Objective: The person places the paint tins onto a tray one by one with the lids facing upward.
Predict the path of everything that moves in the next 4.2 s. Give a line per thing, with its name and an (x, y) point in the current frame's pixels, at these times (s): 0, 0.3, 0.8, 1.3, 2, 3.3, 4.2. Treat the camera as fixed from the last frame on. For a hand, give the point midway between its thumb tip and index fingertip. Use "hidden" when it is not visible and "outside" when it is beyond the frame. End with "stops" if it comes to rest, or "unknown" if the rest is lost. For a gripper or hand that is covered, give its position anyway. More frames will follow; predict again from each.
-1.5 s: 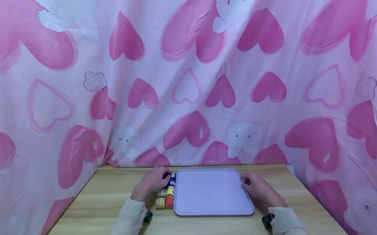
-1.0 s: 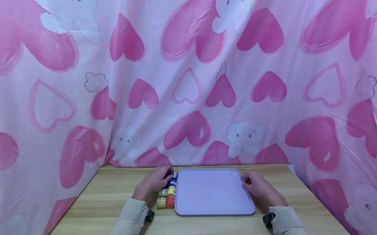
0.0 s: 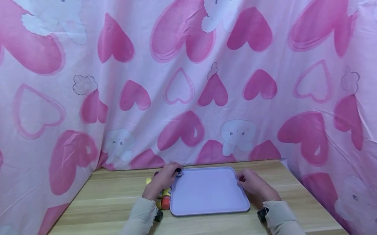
purple paint tin: (157, 174) (157, 174) hidden hidden (157, 173) (162, 170) (176, 166)
left hand: (180, 172) (181, 173) (178, 172) (167, 173) (163, 173) (167, 172) (181, 166)

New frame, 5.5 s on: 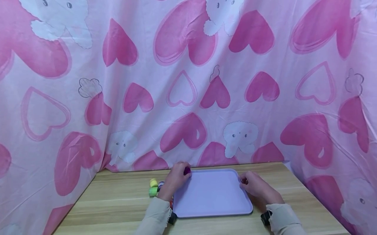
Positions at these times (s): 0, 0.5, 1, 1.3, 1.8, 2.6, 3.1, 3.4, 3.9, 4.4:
left hand: (191, 173) (191, 174) (188, 171) (182, 168) (171, 168) (156, 175) (156, 179) (157, 180) (157, 179) (158, 175)

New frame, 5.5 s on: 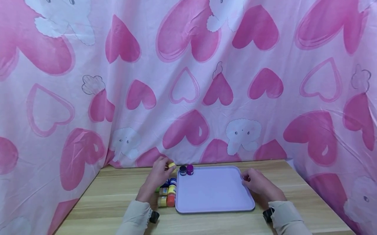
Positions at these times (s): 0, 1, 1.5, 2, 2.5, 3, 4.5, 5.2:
pale yellow paint tin: (172, 166) (187, 162) (192, 161) (195, 161) (196, 165) (196, 167) stops
left hand: (174, 166) (190, 162) (195, 161) (197, 162) (198, 166) (199, 168) (179, 167) (170, 173)

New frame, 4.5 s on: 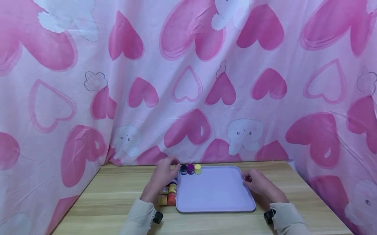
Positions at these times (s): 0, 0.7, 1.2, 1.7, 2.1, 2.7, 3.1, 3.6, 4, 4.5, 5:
indigo paint tin: (166, 182) (166, 182) (166, 182) (166, 180) (165, 179) (165, 178) (165, 177) (165, 174) (168, 171) (175, 170) (184, 168)
left hand: (180, 166) (171, 172) (170, 177) (169, 181) (168, 177) (166, 179) (166, 179) (168, 175) (172, 172) (179, 172) (187, 170)

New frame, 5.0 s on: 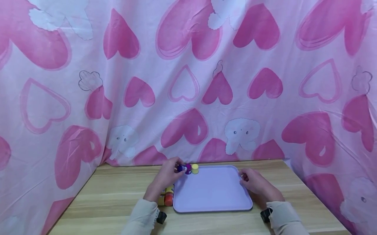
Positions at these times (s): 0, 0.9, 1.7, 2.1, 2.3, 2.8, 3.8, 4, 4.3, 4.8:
indigo paint tin: (181, 168) (195, 162) (202, 163) (202, 163) (202, 164) (202, 167) stops
left hand: (185, 170) (198, 162) (206, 164) (205, 164) (204, 166) (205, 169) (193, 162) (189, 163) (185, 165) (177, 168)

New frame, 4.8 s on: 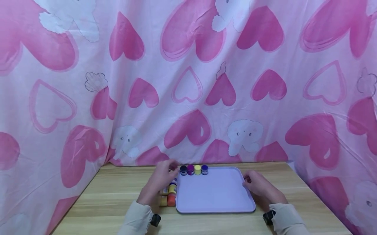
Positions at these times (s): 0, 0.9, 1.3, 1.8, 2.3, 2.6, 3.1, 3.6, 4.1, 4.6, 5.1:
blue paint tin: (174, 182) (174, 182) (173, 180) (172, 179) (176, 175) (179, 174) (181, 175) stops
left hand: (180, 169) (178, 182) (178, 183) (178, 182) (181, 175) (183, 176) (184, 177) (185, 178) (185, 178) (185, 177) (181, 175)

